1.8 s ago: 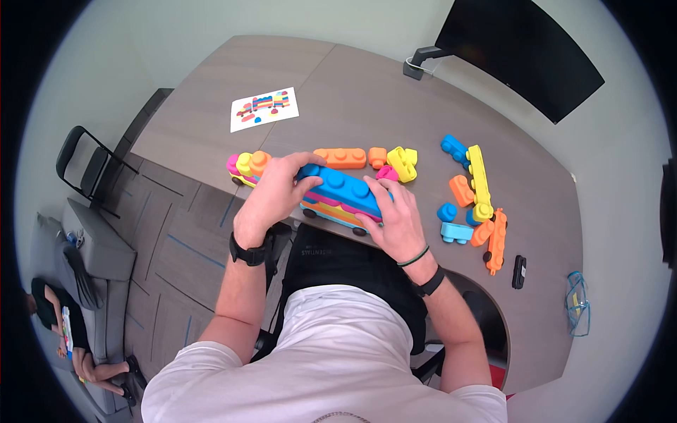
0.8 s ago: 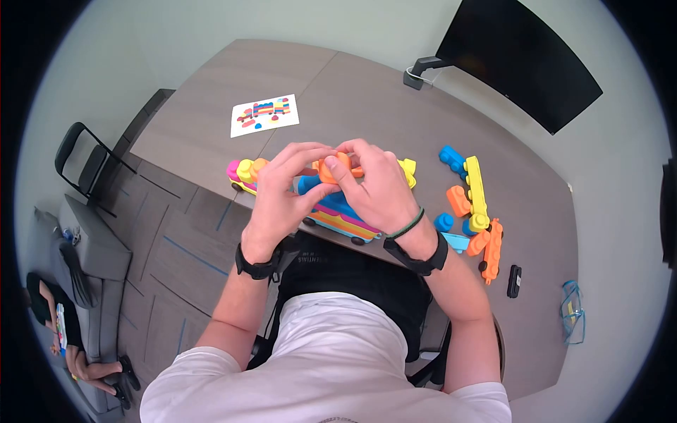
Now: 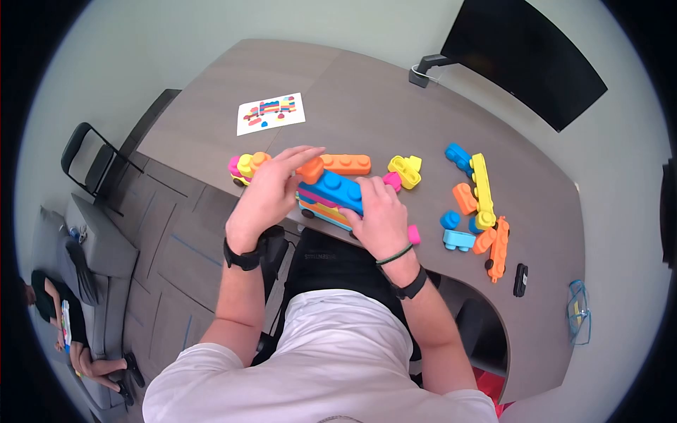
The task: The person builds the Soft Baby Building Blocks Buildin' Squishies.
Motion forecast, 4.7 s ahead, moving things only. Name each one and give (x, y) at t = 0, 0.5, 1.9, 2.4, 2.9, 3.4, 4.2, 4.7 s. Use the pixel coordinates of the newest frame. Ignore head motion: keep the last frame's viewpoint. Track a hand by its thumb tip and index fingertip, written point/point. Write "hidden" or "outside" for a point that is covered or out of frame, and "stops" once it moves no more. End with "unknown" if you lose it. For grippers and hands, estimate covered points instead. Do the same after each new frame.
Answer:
multicolored block train: (319, 201) (334, 198) (308, 189) (307, 189) (303, 188) (303, 189) (291, 186) (294, 185)
small orange one-stud block: (310, 169) (309, 167) (298, 161) stops
orange wheeled wagon base: (498, 249) (498, 249) (429, 225) (406, 243) (403, 243) (400, 241) (391, 236) (390, 233)
small pink one-stud block: (413, 235) (413, 235) (436, 201) (454, 203) stops
left hand: (295, 177)/(322, 145) (312, 178)/(315, 151) (368, 214)/(376, 183) (367, 213)/(376, 185) (366, 209)/(372, 180) (369, 213)/(376, 185) (355, 206)/(360, 179) (354, 204)/(358, 178)
right hand: (345, 208)/(357, 181) (401, 193)/(418, 173) (439, 241)/(440, 220) (419, 252)/(414, 231) (415, 253)/(409, 228) (412, 254)/(405, 227) (403, 248)/(397, 220) (400, 246)/(398, 216)

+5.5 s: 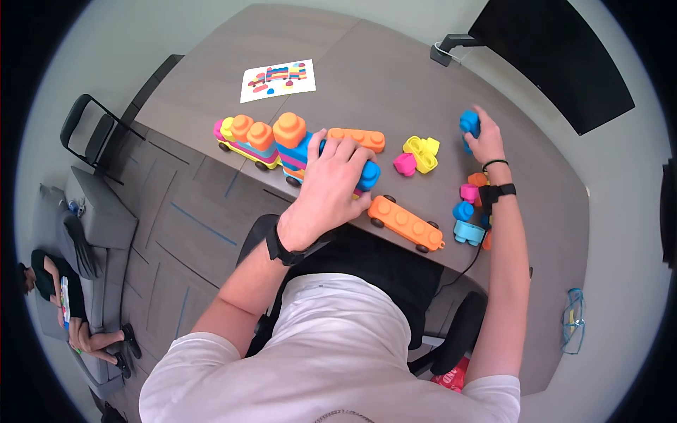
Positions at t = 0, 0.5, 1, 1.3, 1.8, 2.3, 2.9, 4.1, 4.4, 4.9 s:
blue three-stud block: (470, 127) (440, 201) (427, 217) (421, 216) (413, 219) (407, 220) stops
small yellow one-stud block: (432, 146) (432, 146) (432, 146) (432, 146) (432, 146) (432, 146) (433, 147) (437, 236) (437, 234) (433, 243)
left hand: (364, 185)/(371, 158) (367, 188)/(375, 147) (411, 227)/(425, 200) (402, 216)/(420, 192) (395, 245)/(421, 212) (384, 254)/(387, 239) (383, 255)/(393, 231) (385, 253)/(396, 229) stops
right hand: (467, 132)/(472, 105) (447, 187)/(461, 174) (445, 201)/(454, 206) (428, 232)/(441, 209) (415, 233)/(428, 212) (419, 222)/(436, 203) (440, 153)/(431, 137) (426, 246)/(449, 228) (436, 241)/(456, 226) (492, 230)/(509, 230)

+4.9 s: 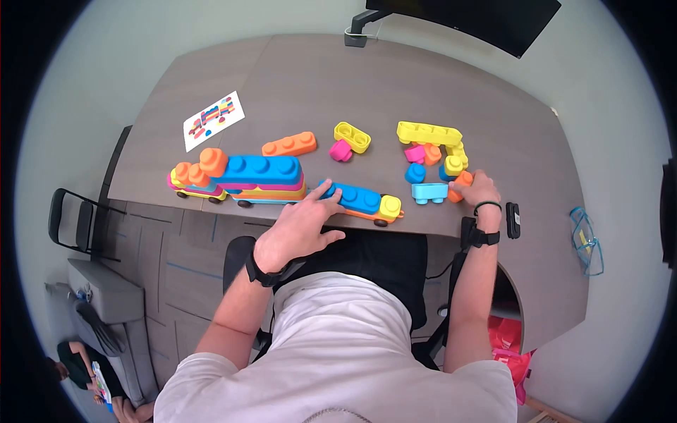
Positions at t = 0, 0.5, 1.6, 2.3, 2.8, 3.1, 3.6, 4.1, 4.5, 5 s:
orange two-stud block: (460, 186) (471, 187) (383, 198) (376, 192) stops
orange two-stud block: (431, 154) (431, 154) (431, 154) (431, 153) (433, 156) (438, 163) (444, 158) (351, 165) (340, 187) (348, 193)
right hand: (454, 180)/(474, 175) (477, 186)/(487, 176) (402, 206)/(391, 193) (434, 165)/(431, 152) (429, 163)/(427, 150) (441, 165)/(440, 154) (443, 162)/(447, 152) (356, 185)/(367, 173) (354, 196)/(352, 179) (361, 202)/(357, 187)

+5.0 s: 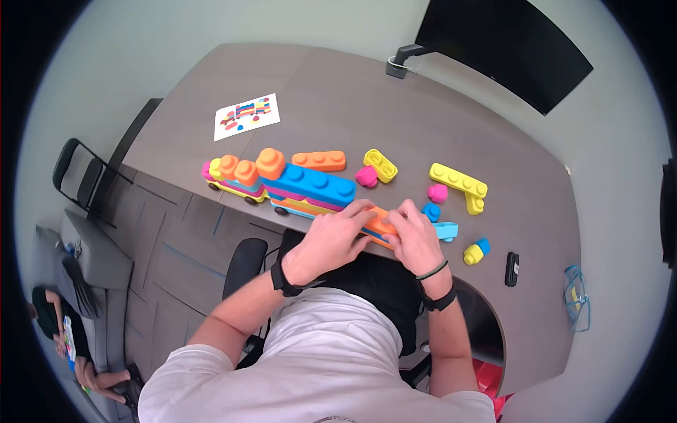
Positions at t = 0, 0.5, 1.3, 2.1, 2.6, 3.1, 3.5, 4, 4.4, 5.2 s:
yellow two-stud block: (380, 166) (380, 166) (393, 166) (394, 209) (377, 203) (381, 205) (388, 205) (388, 206) (385, 205) (383, 210)
small yellow one-stud block: (473, 255) (473, 255) (473, 255) (473, 255) (473, 255) (473, 255) (473, 255) (473, 255) (473, 255) (487, 234)
small blue one-stud block: (482, 246) (482, 246) (482, 246) (482, 246) (482, 246) (482, 246) (482, 246) (482, 246) (482, 237) (482, 220)
left hand: (365, 237)/(373, 213) (361, 238)/(364, 212) (359, 236)/(361, 209) (362, 216)/(367, 181) (366, 214)/(366, 186) (359, 212)/(377, 187) (363, 216)/(387, 191) (367, 214)/(391, 194) (358, 219)/(387, 192) (356, 214)/(386, 192)
right hand: (387, 232)/(388, 218) (395, 178)/(396, 160) (397, 182)/(406, 158) (389, 223)/(401, 199) (385, 209)/(398, 187) (385, 208)/(392, 187) (389, 208)/(395, 189) (395, 213)/(401, 192) (467, 220)/(481, 232) (480, 238)/(497, 229)

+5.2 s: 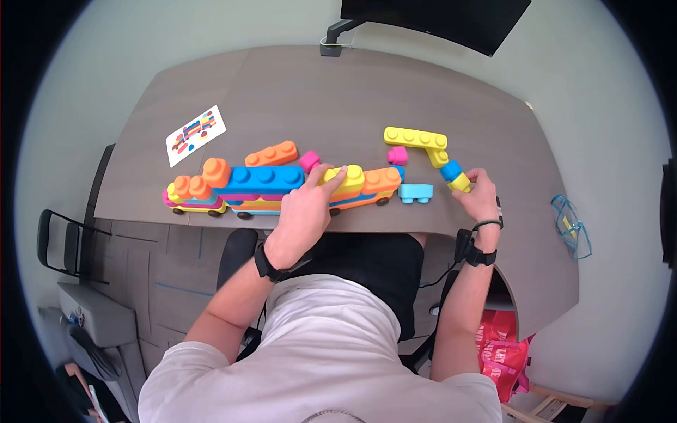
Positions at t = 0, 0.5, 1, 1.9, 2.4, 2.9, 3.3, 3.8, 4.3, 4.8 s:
small yellow one-stud block: (459, 183) (440, 177) (432, 164) (372, 185) stops
small blue one-stud block: (451, 170) (429, 182) (425, 170) (425, 170) (425, 170) (425, 168) (409, 169) (393, 183) stops
right hand: (454, 189)/(469, 176) (432, 179)/(441, 165) (424, 172)/(436, 153) (370, 192)/(353, 166) (368, 189)/(346, 164) (422, 167)/(429, 156) (410, 174)/(409, 157) (393, 186)/(387, 171) (430, 153)/(432, 139) (441, 157)/(449, 139)

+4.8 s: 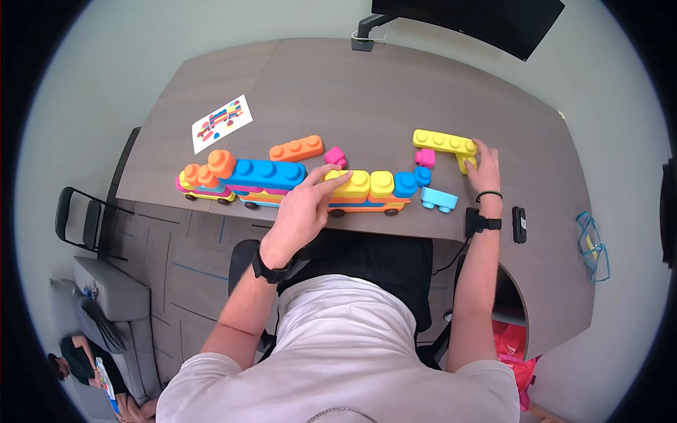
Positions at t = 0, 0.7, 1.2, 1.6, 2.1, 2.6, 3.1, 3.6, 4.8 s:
orange two-stud block: (390, 200) (390, 200) (390, 200) (390, 200) (376, 209) (387, 211) (398, 211) (395, 214) (386, 220)
yellow two-stud block: (348, 185) (348, 185) (348, 185) (348, 185) (343, 196) stops
small yellow one-stud block: (382, 185) (382, 185) (382, 185) (382, 185) (376, 199) (377, 202) (376, 202) stops
small blue one-stud block: (405, 185) (405, 185) (405, 185) (405, 185) (395, 201) (396, 204) (397, 205) (396, 206) (396, 211)
long yellow four-stud block: (444, 143) (435, 138) (375, 172) (373, 176) (371, 176) (365, 180) stops
light blue two-stud block: (439, 200) (439, 200) (439, 200) (439, 200) (439, 200) (439, 200) (439, 200) (439, 200) (455, 184)
left hand: (322, 192)/(347, 171) (330, 196)/(331, 150) (320, 181)/(323, 155) (323, 180)/(325, 160) (321, 179)/(322, 154) (324, 187)/(317, 168) (321, 173)/(307, 168) (321, 170)/(308, 167) (322, 178)/(310, 167)
right hand: (465, 161)/(474, 142) (471, 141)/(479, 133) (414, 168)/(421, 158) (411, 176)/(420, 169) (401, 195)/(413, 168) (399, 197)/(411, 170) (388, 200)/(401, 172) (395, 200)/(404, 172) (448, 194)/(452, 172)

